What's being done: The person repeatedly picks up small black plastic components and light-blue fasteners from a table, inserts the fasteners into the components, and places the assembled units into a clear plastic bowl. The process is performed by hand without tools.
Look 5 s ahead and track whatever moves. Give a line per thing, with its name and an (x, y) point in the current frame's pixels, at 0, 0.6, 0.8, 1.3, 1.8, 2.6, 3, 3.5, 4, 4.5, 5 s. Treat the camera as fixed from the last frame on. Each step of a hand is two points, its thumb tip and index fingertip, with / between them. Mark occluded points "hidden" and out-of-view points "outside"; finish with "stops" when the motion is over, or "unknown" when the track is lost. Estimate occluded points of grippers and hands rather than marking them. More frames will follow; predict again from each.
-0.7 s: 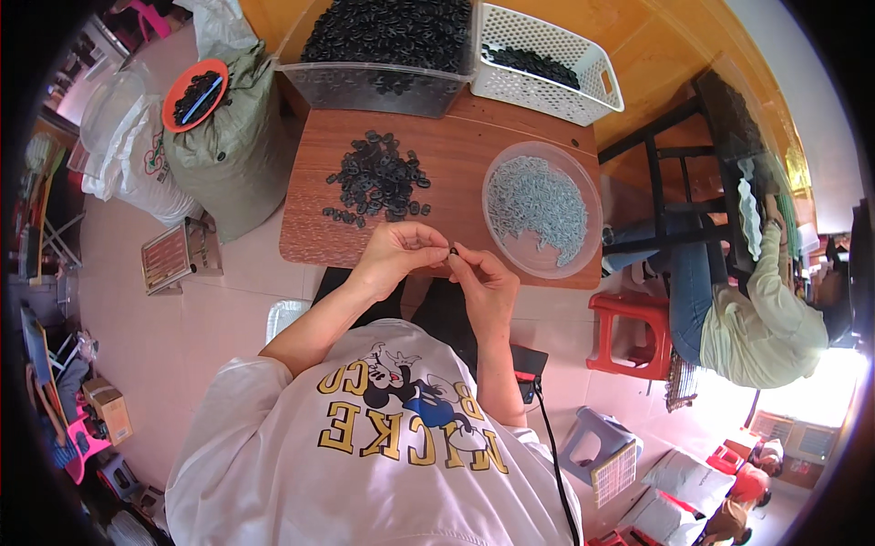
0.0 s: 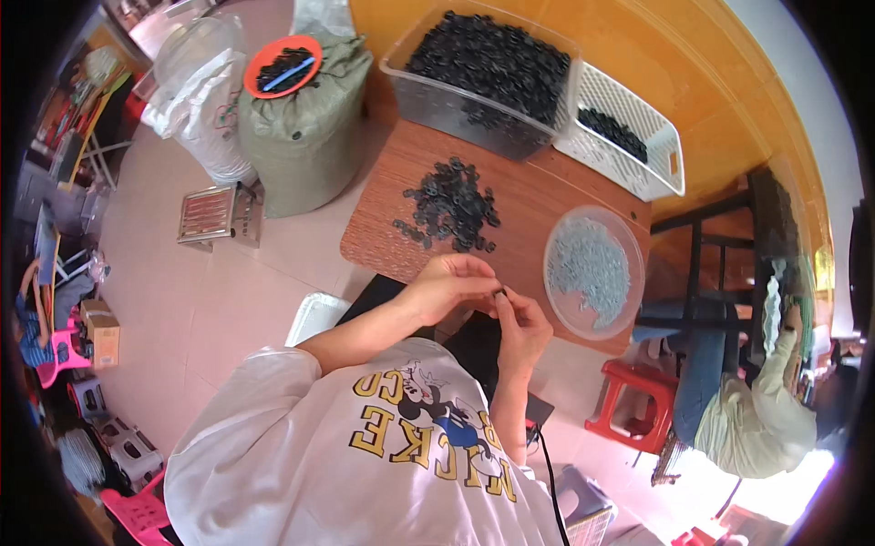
small black plastic piece with metal fastener: (500, 291) (499, 295) (499, 295) (497, 294) (491, 306) (477, 309) (466, 311) (490, 306) (489, 297) (487, 285) (481, 286)
black oval plastic component: hidden hidden hidden hidden hidden (457, 270) (457, 270) (456, 270) (465, 270) (474, 269) (488, 270)
left hand: (490, 284)/(493, 276) (486, 282)/(490, 277) (487, 285)/(490, 280) (488, 291)/(491, 286) (485, 303)/(490, 290) (468, 305)/(473, 291) (455, 308)/(460, 293) (459, 279)/(459, 262) (451, 271)/(468, 256) (464, 266)/(468, 258) (475, 270)/(482, 260)
right hand: (503, 300)/(506, 291) (500, 302)/(504, 291) (499, 303)/(502, 293) (496, 300)/(497, 295) (493, 310)/(492, 305) (479, 316)/(481, 308) (469, 318)/(467, 313) (496, 312)/(494, 306) (495, 301)/(494, 295) (491, 290)/(491, 284) (486, 290)/(487, 289)

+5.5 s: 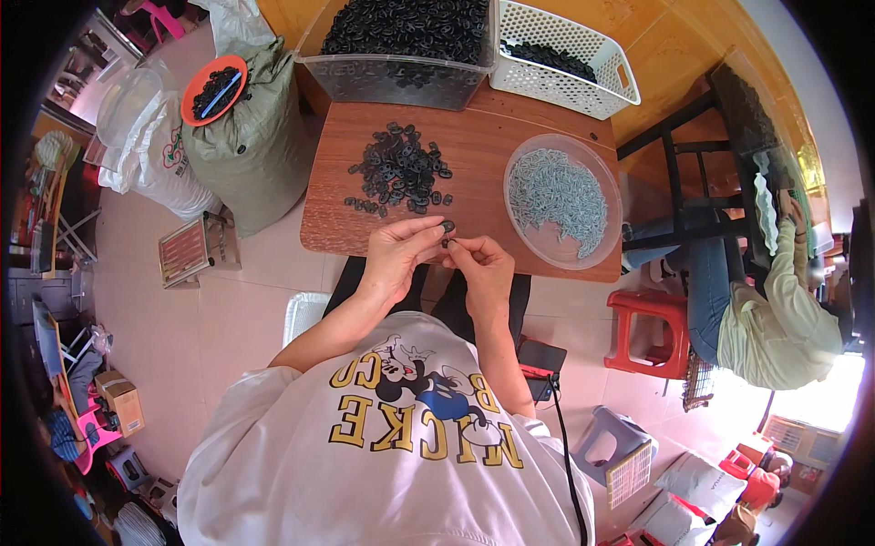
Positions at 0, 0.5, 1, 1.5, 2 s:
left hand: (435, 230)/(440, 219) (437, 238)/(441, 228) (439, 248)/(441, 229) (436, 257)/(443, 233) (436, 256)/(442, 235)

